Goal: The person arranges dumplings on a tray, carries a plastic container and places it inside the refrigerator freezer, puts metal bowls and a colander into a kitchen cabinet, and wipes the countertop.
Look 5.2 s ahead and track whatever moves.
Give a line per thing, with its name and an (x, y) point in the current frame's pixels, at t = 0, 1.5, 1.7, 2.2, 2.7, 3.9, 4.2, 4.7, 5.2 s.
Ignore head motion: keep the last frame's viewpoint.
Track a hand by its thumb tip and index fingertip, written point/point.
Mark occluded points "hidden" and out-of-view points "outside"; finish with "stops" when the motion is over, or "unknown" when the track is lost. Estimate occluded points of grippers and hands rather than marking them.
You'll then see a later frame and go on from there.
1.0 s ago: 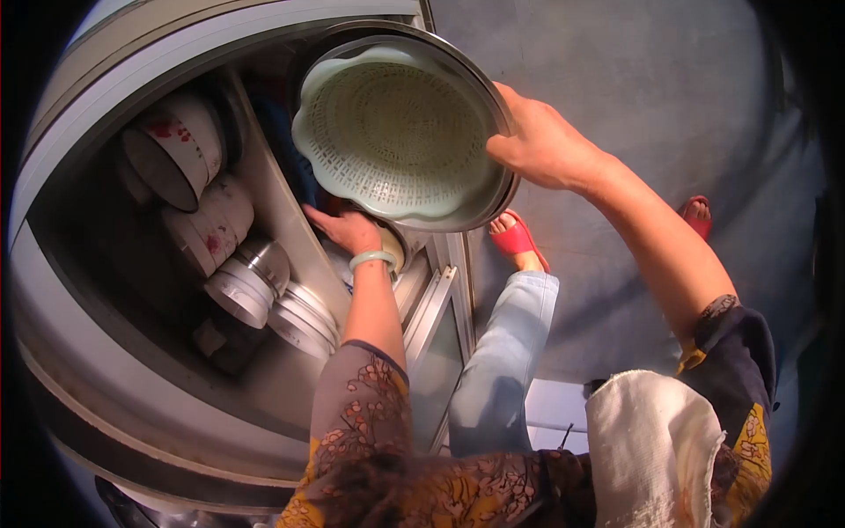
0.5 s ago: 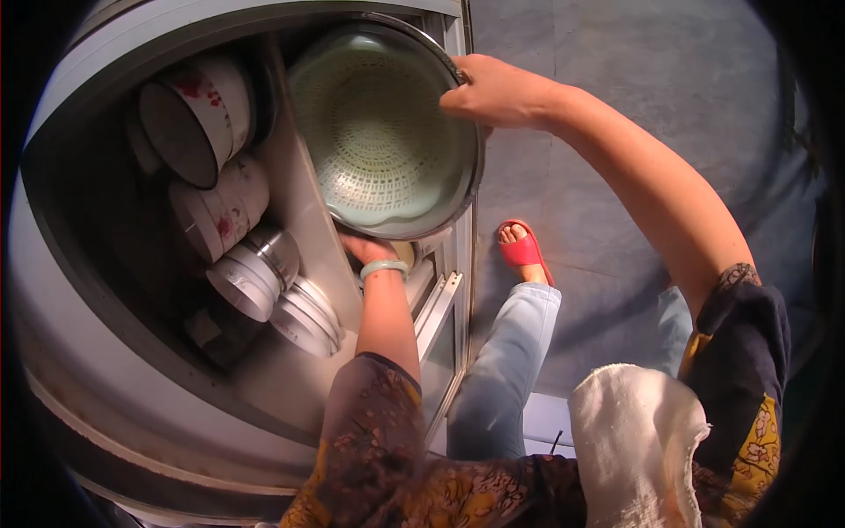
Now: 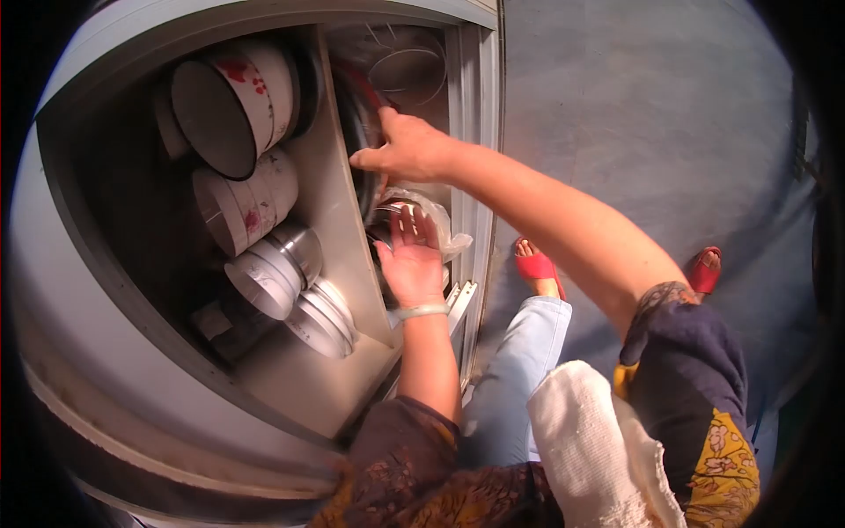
left hand: (375, 241)/(396, 215) outside outside outside/(452, 518) unknown

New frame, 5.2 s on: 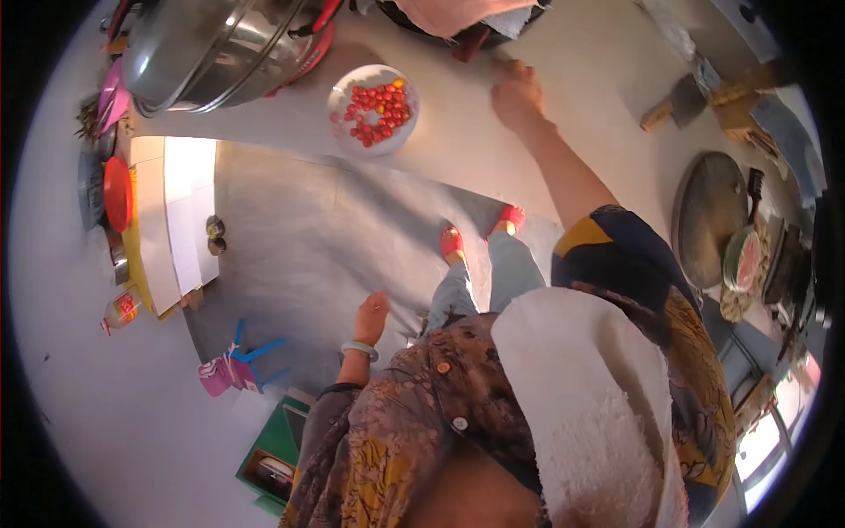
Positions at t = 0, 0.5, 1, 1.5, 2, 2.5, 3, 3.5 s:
small crumpled wiping rag: (507, 70) (528, 181) (497, 206) (525, 186) (665, 246) (509, 168) (544, 192) hidden
left hand: (387, 304)/(385, 296) (362, 305)/(360, 297) (358, 288)/(355, 280) (362, 281)/(359, 270) (357, 277)/(357, 268) (361, 281)/(359, 268) (372, 322)/(367, 310) (374, 382)/(367, 375)
right hand: (499, 90)/(493, 66) (535, 191)/(523, 172) (510, 217)/(504, 198) (511, 203)/(503, 189) (653, 251)/(666, 241) (494, 192)/(489, 176) (558, 229)/(547, 220) (637, 184)/(642, 172)

